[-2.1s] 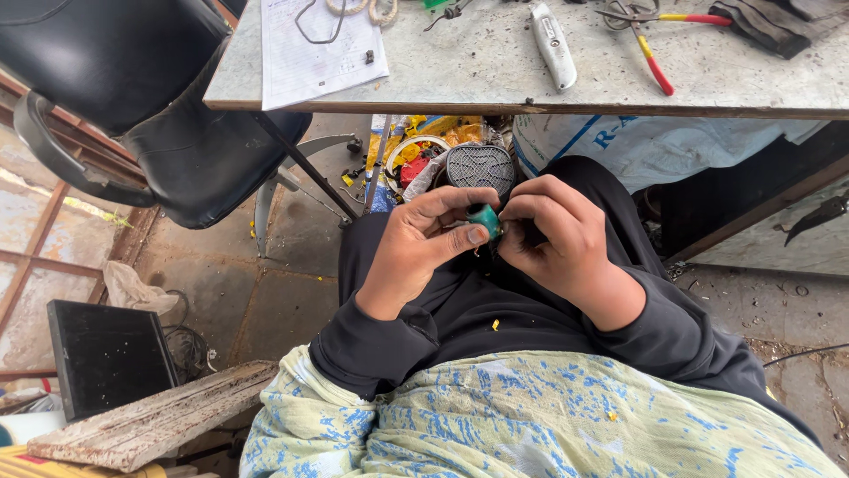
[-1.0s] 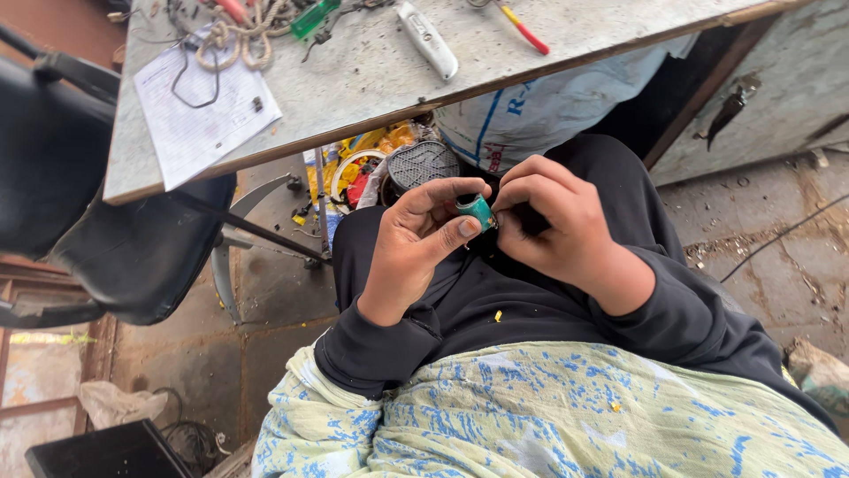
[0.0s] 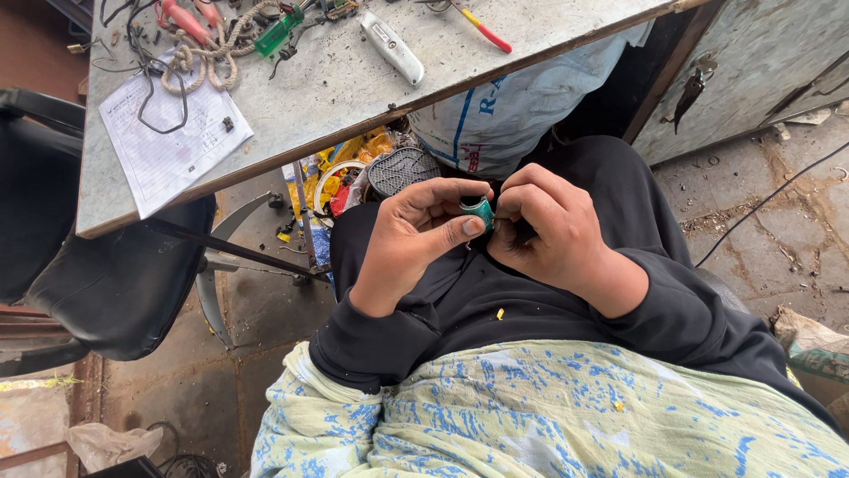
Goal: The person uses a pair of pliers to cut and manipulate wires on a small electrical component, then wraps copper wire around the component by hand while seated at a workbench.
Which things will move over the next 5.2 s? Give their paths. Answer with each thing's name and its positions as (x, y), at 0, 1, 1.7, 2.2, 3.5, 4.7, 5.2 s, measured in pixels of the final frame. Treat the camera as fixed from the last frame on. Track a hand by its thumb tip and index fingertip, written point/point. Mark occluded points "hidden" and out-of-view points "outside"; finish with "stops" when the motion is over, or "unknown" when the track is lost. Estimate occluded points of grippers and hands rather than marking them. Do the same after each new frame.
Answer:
small green-taped copper coil: (478, 211) (462, 198) (477, 208) (465, 208) (437, 205) (379, 215) (408, 206)
green tape strip: hidden hidden hidden hidden (457, 192) (400, 190) (424, 188)
left hand: (478, 226)/(484, 189) (470, 219)/(467, 175) (490, 232)/(483, 198) (472, 227)/(461, 183) (446, 224)/(431, 185) (387, 229)/(374, 197) (418, 220)/(401, 194)
right hand: (498, 215)/(505, 207) (483, 217)/(486, 199) (504, 198)/(508, 196) (493, 226)/(491, 201) (469, 193)/(468, 176) (415, 176)/(409, 174) (436, 166)/(431, 164)

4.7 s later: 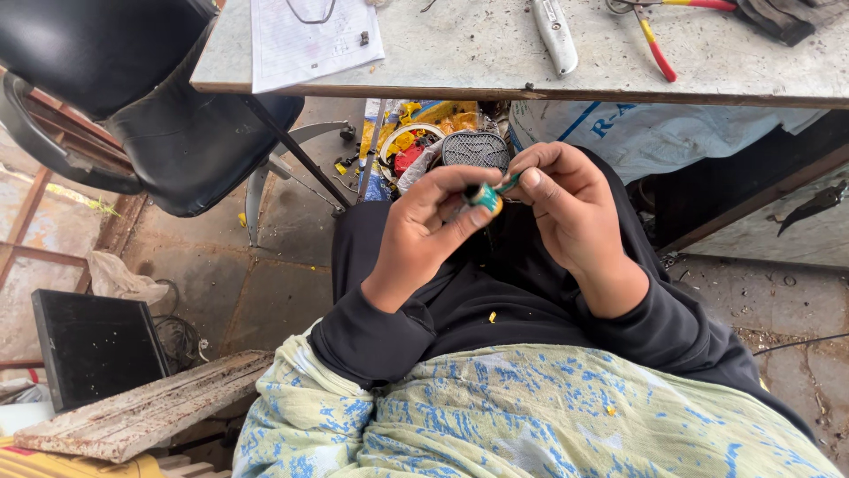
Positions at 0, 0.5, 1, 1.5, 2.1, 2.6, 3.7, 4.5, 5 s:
small green-taped copper coil: (484, 199) (510, 202) (560, 220) (604, 221) (617, 223) (632, 241) (586, 184) (556, 162) (520, 170)
copper wire strand: hidden (536, 214) (586, 242) (611, 243) (641, 245) (676, 198) (659, 175) (587, 147) (566, 169)
green tape strip: (509, 183) (535, 192) (675, 137) hidden hidden hidden hidden hidden hidden
left hand: (486, 216)/(487, 180) (512, 219)/(508, 188) (557, 242)/(565, 197) (601, 241)/(606, 212) (620, 242)/(631, 217) (611, 260)/(622, 253) (575, 176)/(597, 163) (551, 168)/(561, 142) (524, 184)/(515, 154)
right hand: (531, 177)/(525, 172) (558, 177)/(553, 173) (676, 147)/(682, 121) (631, 223)/(641, 215) (674, 216)/(683, 211) (720, 165)/(713, 164) (691, 188)/(740, 149) outside (564, 218)/(574, 180)

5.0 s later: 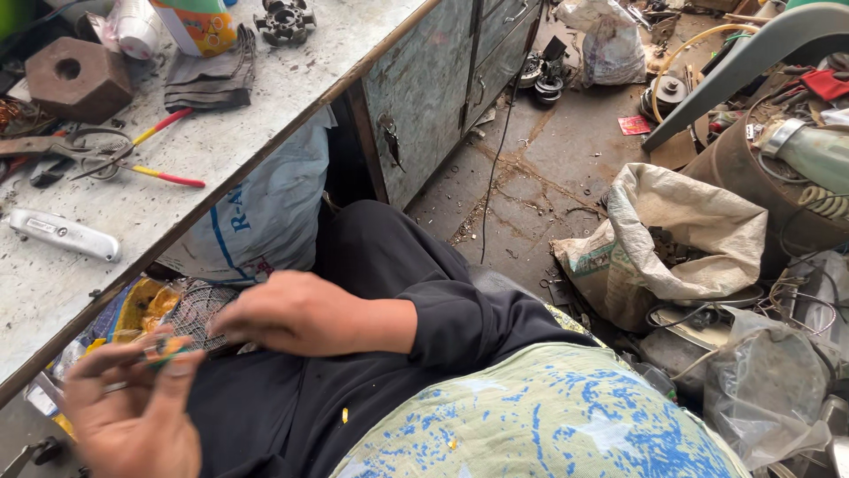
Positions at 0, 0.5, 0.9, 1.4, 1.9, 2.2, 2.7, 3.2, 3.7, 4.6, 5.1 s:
small green-taped copper coil: (166, 352) (168, 350) (231, 358) (235, 376) (68, 378) (55, 419) outside (139, 422) (99, 459) outside (109, 442)
copper wire strand: (188, 321) (198, 345) (250, 301) (241, 326) (172, 332) (180, 293) (159, 291) (191, 299) (286, 298) (142, 373) (262, 330)
left hand: (182, 356)/(143, 348) (189, 359)/(154, 333) (228, 370)/(210, 337) (234, 392)/(232, 352) (92, 382)/(48, 366) (65, 440)/(19, 415) outside (142, 431)/(120, 403) (129, 451)/(95, 434) outside (123, 455)/(83, 434)
right hand: (239, 345)/(202, 323) (242, 364)/(206, 345) (283, 283)/(257, 274) (260, 294)/(222, 284) (300, 292)/(260, 307) (263, 205)/(256, 208) (266, 204)/(257, 200) (177, 393)/(111, 388) (205, 389)/(175, 401) (199, 296)/(160, 293) (184, 406)/(138, 413)

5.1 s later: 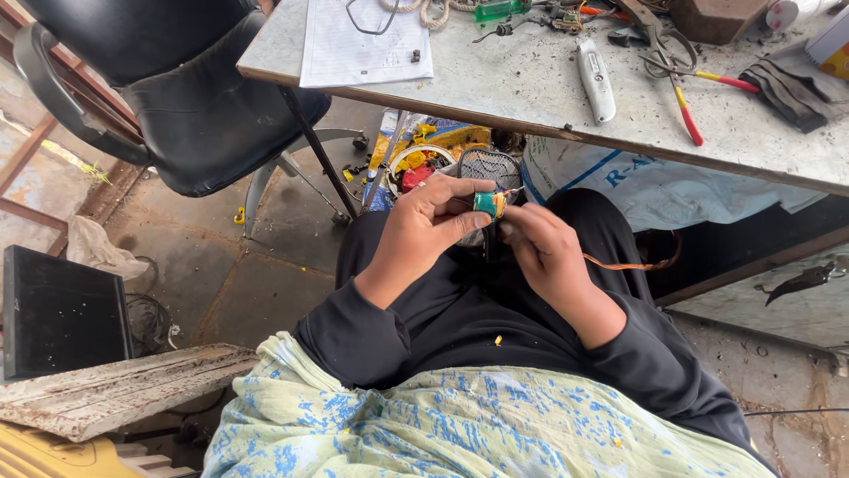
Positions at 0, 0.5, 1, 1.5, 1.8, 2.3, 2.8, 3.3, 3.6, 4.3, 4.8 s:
small green-taped copper coil: (490, 204) (495, 217) (439, 170) (486, 197) (488, 193) (493, 206) (491, 203) (439, 165) (484, 197) (481, 191) (515, 211)
copper wire strand: (617, 266) (528, 206) (495, 220) (542, 165) (598, 245) (645, 267) (609, 243) (511, 214) (511, 209) (647, 281) (685, 228)
green tape strip: hidden hidden hidden hidden hidden hidden hidden hidden hidden (501, 196) (538, 198)
left hand: (484, 218)/(489, 186) (490, 233)/(497, 203) (444, 182)/(439, 154) (481, 218)/(485, 185) (482, 210)/(486, 182) (491, 218)/(490, 192) (477, 214)/(481, 188) (440, 178)/(433, 150) (484, 216)/(476, 181) (477, 195)/(485, 177) (506, 205)/(515, 196)
right hand: (507, 232)/(497, 206) (570, 210)/(555, 201) (548, 260)/(525, 244) (574, 198)/(588, 152) (506, 231)/(496, 209) (545, 249)/(533, 235) (529, 212)/(511, 198) (543, 249)/(526, 230) (507, 228)/(500, 203) (530, 226)/(521, 204) (552, 228)/(559, 197)

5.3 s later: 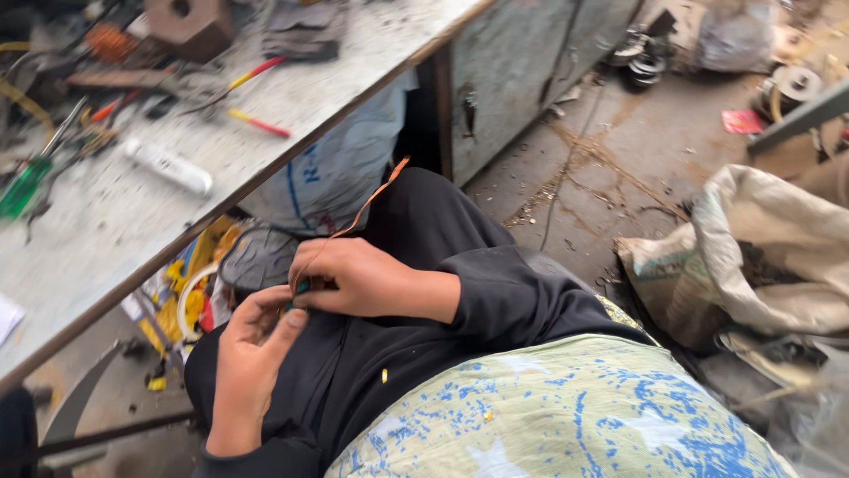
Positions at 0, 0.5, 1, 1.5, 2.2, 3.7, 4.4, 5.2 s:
small green-taped copper coil: (295, 299) (305, 298) (312, 288) (299, 285) (265, 282) (289, 272) (296, 278) (244, 294)
copper wire strand: (365, 208) (304, 215) (278, 257) (277, 199) (219, 239) hidden (224, 365) (205, 359)
green tape strip: (302, 285) (315, 298) (324, 274) (309, 283) (283, 299) hidden (323, 268) (256, 266)
left hand: (299, 312)/(292, 293) (282, 279)/(285, 275) (300, 296)/(297, 270) (290, 296)/(283, 268) (236, 288)/(249, 266) (283, 280)/(277, 268) (312, 288)/(283, 270) (225, 310)/(253, 290)
right hand: (302, 304)/(300, 289) (327, 312)/(328, 296) (325, 284)/(320, 258) (318, 298)/(321, 283) (303, 324)/(298, 312) (328, 298)/(312, 285) (321, 277)/(313, 266) (262, 258)/(260, 253)

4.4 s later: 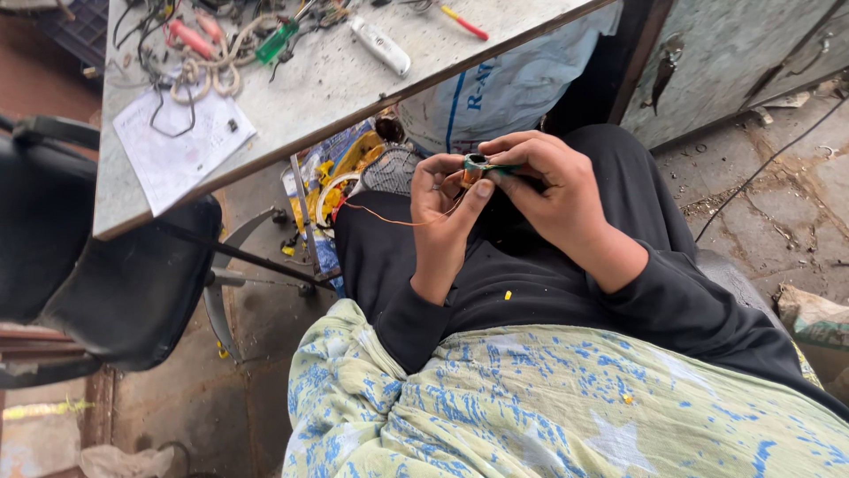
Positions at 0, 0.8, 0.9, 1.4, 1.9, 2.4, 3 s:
small green-taped copper coil: (474, 170) (421, 172) (427, 185) (382, 190) (390, 187) (437, 180) (495, 173)
copper wire strand: (391, 220) (374, 213) (363, 218) (283, 281) (332, 300) (361, 299) (591, 57)
green tape strip: (501, 169) (448, 145) (450, 134) (425, 107) hidden hidden hidden
left hand: (482, 185)/(463, 161) (404, 178)/(428, 172) (407, 186)/(425, 180) (392, 201)/(377, 179) (395, 212)/(378, 190) (426, 200)/(404, 171) (477, 159)/(510, 161)
right hand: (495, 177)/(495, 162) (456, 140)/(456, 134) (452, 130)/(450, 125) (438, 104)/(420, 83) (398, 282)/(360, 259) (412, 251)/(398, 237) (674, 51)/(662, 65)

